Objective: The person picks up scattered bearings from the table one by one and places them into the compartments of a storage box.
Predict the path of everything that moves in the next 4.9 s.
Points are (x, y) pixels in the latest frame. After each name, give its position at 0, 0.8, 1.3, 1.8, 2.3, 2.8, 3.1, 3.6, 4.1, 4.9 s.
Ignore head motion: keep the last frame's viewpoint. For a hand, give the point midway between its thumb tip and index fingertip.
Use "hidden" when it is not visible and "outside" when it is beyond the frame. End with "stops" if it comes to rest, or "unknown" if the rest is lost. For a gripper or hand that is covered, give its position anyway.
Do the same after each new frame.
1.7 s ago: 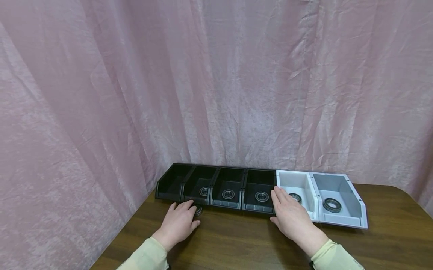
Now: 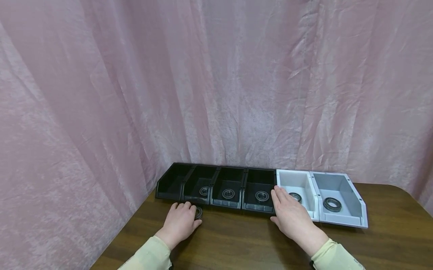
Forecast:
metal ball bearing: (197, 211) (197, 213) (197, 214) (198, 215) (201, 214) (204, 211) (204, 210) (205, 208) (202, 204) (197, 197)
left hand: (196, 216) (195, 216) (194, 217) (196, 219) (199, 216) (201, 214) (202, 212) (203, 209) (200, 205) (196, 197)

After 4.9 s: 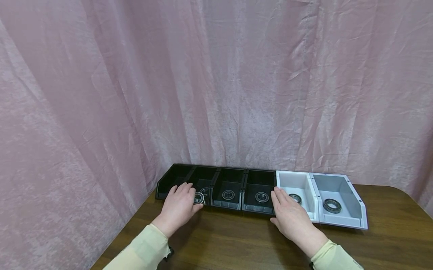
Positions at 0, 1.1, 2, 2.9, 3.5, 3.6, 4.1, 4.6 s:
metal ball bearing: (198, 198) (186, 185) (180, 180) (176, 179) (175, 182) (175, 182) (177, 185) hidden
left hand: (196, 198) (184, 185) (178, 181) (174, 182) (172, 182) (173, 184) (174, 186) (175, 190)

